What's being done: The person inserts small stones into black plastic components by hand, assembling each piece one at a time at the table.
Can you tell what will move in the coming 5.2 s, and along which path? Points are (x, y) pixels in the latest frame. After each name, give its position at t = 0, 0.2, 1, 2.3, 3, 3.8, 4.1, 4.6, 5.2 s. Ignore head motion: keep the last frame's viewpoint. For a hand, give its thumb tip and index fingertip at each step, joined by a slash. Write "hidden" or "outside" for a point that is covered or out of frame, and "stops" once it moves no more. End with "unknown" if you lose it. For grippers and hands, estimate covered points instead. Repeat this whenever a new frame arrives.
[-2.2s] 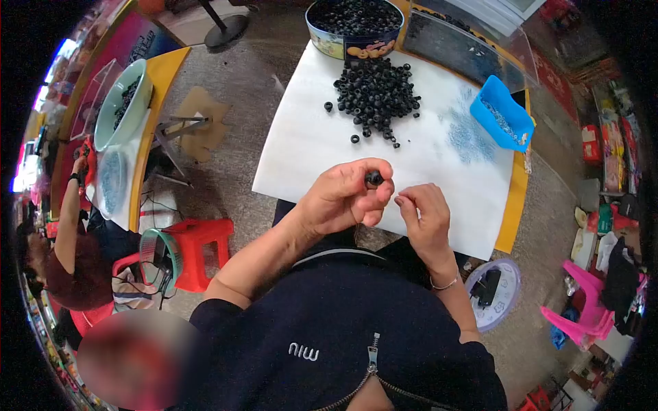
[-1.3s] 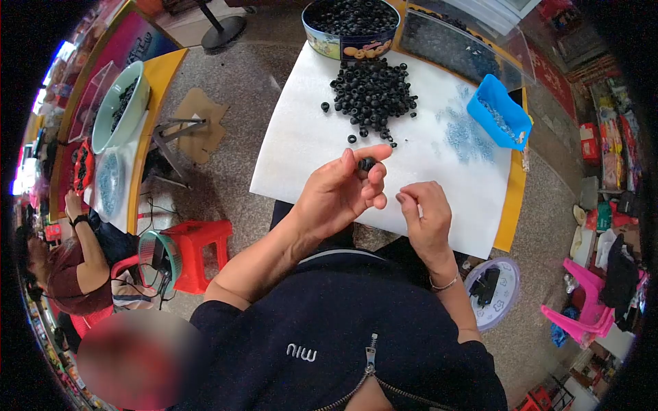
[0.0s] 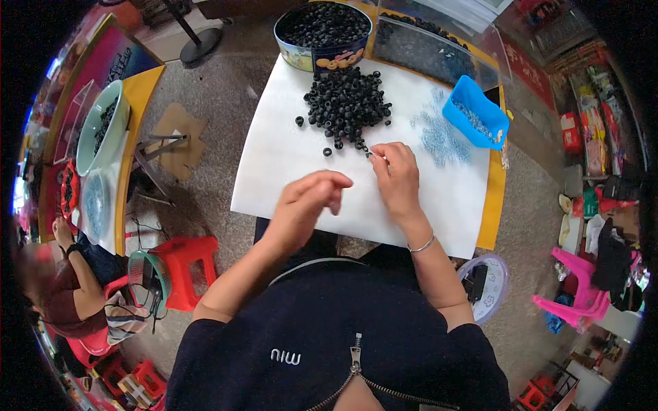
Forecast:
black plastic ring component: hidden hidden (360, 144) (362, 179) (350, 178) (355, 181) (358, 186) (353, 181) (351, 178)
small black plastic insert: hidden hidden hidden (368, 154) (368, 154) (368, 154) (368, 154) (366, 154) (356, 176)
left hand: (326, 182)/(347, 186) (183, 356)/(157, 324) outside (354, 178)/(365, 173) (343, 179)/(355, 173) (349, 181)/(359, 175) (354, 187)/(363, 182) (346, 182)/(356, 176) (346, 178)/(356, 173)
right hand: (375, 158)/(376, 153) (381, 159)/(381, 155) (359, 152)/(364, 141) (378, 190)/(375, 177) (435, 178)/(437, 166) (360, 187)/(363, 181) (363, 188)/(369, 187) (370, 159)/(366, 151) (358, 179)/(356, 173)

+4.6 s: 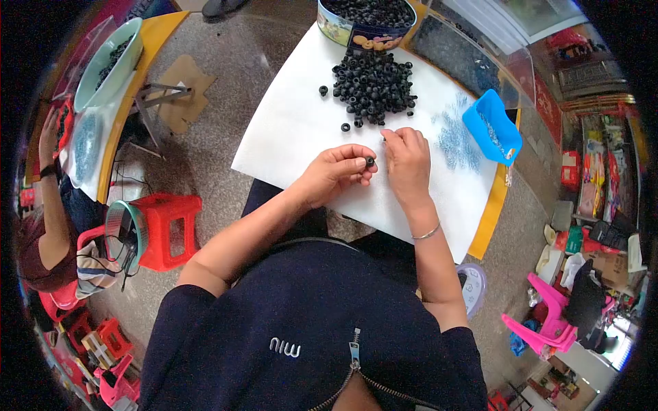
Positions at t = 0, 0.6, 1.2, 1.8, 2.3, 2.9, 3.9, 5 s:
small black plastic insert: (385, 139) (373, 157) (376, 161) hidden hidden hidden hidden hidden
left hand: (362, 161)/(373, 158) (363, 157)/(373, 154) (366, 160)/(374, 158) (375, 165)/(383, 168) (364, 152)/(375, 158) (377, 157)/(389, 160) (367, 153)/(385, 153) (370, 153)/(385, 151)
right hand: (388, 144)/(387, 135) (376, 160)/(376, 154) (381, 167)/(382, 160) (377, 174)/(381, 169) (386, 180)/(387, 171) (382, 171)/(384, 156) (417, 110)/(421, 104) (404, 131)/(409, 123)

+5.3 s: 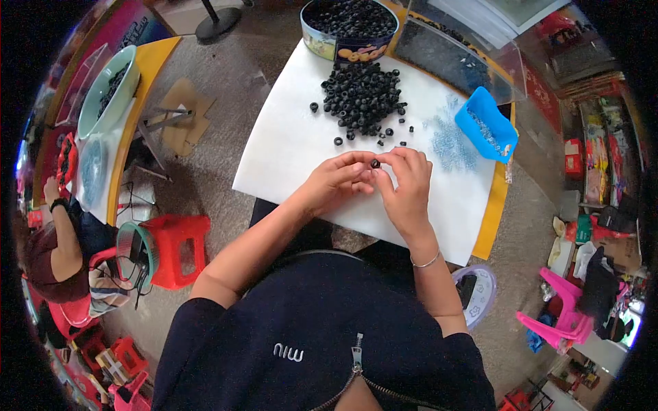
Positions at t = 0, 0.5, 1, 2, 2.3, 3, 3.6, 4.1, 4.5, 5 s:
black plastic ring component: (375, 163) (363, 168) (363, 170) (367, 170) (370, 175) (365, 168) (368, 170) (370, 174) (374, 179) (379, 184)
small black plastic insert: (403, 144) (403, 144) (403, 144) (403, 144) (403, 144) (400, 150) (371, 173) (372, 175) (377, 180) (381, 185)
left hand: (360, 163)/(373, 159) (357, 163)/(370, 161) (359, 166)/(372, 163) (360, 168)/(371, 167) (365, 174)/(375, 171) (359, 168)/(371, 164) (364, 169)/(373, 167) (368, 173)/(376, 173) (373, 178)/(380, 180) (377, 183)/(384, 187)
right hand: (380, 172)/(380, 159) (413, 177)/(416, 167) (407, 160)/(411, 149) (378, 177)/(378, 171) (369, 184)/(371, 171) (403, 155)/(405, 150) (378, 177)/(376, 170) (377, 184)/(379, 176) (377, 186)/(383, 180) (382, 194)/(388, 187)

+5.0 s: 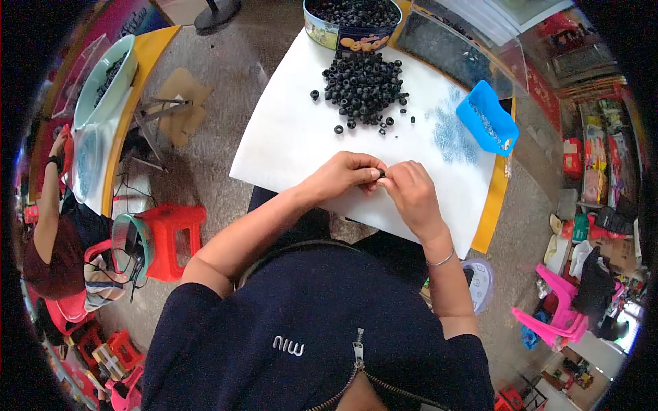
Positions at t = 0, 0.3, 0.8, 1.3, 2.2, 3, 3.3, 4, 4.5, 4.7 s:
black plastic ring component: (380, 173) (378, 171) (373, 168) (370, 160) (373, 171) (380, 172) (379, 175) (383, 182) hidden hidden
small black plastic insert: (382, 174) (380, 170) (376, 164) (371, 156) (380, 172) hidden hidden hidden hidden hidden
left hand: (378, 172)/(385, 176) (377, 181)/(383, 188) (372, 162)/(383, 171) (363, 148)/(381, 160) (367, 170)/(378, 165) (375, 174)/(380, 169) (378, 179)/(381, 172) (379, 181)/(384, 185) (381, 178)/(387, 183) (380, 181)/(384, 188)
right hand: (383, 183)/(389, 176) (371, 193)/(385, 189) (381, 187)/(389, 180) (389, 180)/(394, 177) (385, 177)/(385, 168) (384, 178)/(387, 171) (388, 180)/(389, 176) (387, 188)/(389, 183) (392, 189)/(390, 180) (388, 192)/(384, 183)

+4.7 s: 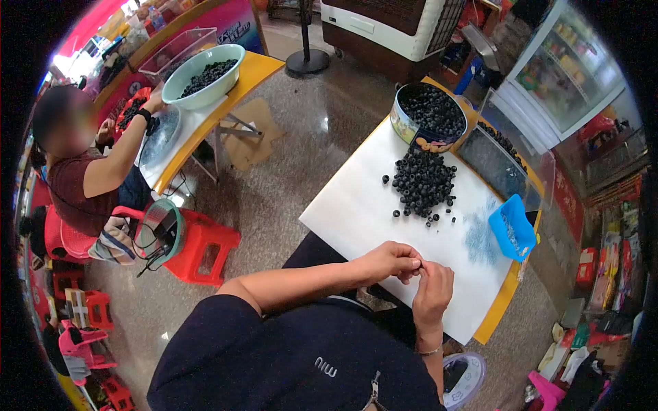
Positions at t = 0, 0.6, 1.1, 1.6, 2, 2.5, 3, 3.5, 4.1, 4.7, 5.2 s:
black plastic ring component: hidden hidden hidden (417, 237) (421, 250) (420, 255) (423, 255) (422, 258) (424, 253) stops
small black plastic insert: hidden hidden hidden (418, 235) (421, 241) (425, 249) (428, 257) (425, 258) (427, 255) stops
left hand: (419, 262)/(420, 268) (418, 264)/(422, 269) (415, 248)/(420, 257) (414, 225)/(424, 238) (417, 239)/(427, 251) (418, 250)/(427, 251) (420, 256)/(425, 253) (419, 258)/(424, 258) (423, 257)/(427, 253) stops
right hand: (424, 271)/(423, 263) (420, 272)/(423, 266) (422, 273)/(426, 268) (424, 273)/(426, 268) (425, 262)/(431, 250) (422, 264)/(427, 256) (430, 262)/(430, 256) (429, 262)/(430, 259) (432, 261)/(432, 255) (433, 261)/(432, 256) (440, 258)/(436, 253)

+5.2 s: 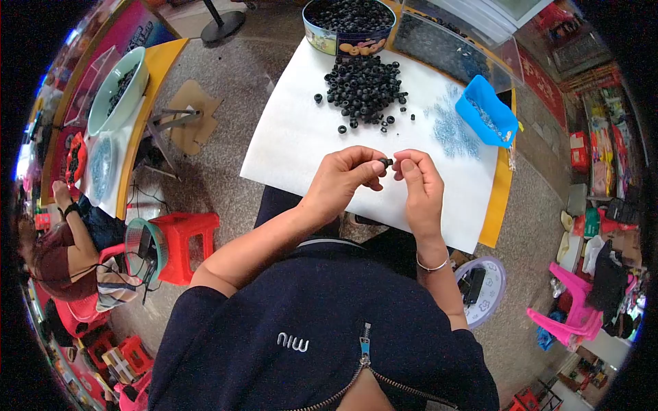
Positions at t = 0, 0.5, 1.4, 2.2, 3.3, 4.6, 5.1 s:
black plastic ring component: (383, 162) (381, 165) hidden (374, 149) hidden hidden hidden
small black plastic insert: (390, 162) hidden hidden (376, 150) hidden hidden hidden
black plastic ring component: (390, 119) (390, 119) (390, 119) (390, 119) (389, 117) (371, 157) (366, 156)
left hand: (380, 162)/(385, 163) (380, 167)/(387, 165) (379, 156)/(392, 165) (364, 139)/(387, 140) unknown
right hand: (403, 163)/(396, 158) (390, 166)/(387, 162) (388, 167)/(386, 160) (391, 162)/(395, 153) (394, 120)/(395, 112) (431, 157)/(430, 141) (421, 149)/(422, 144)

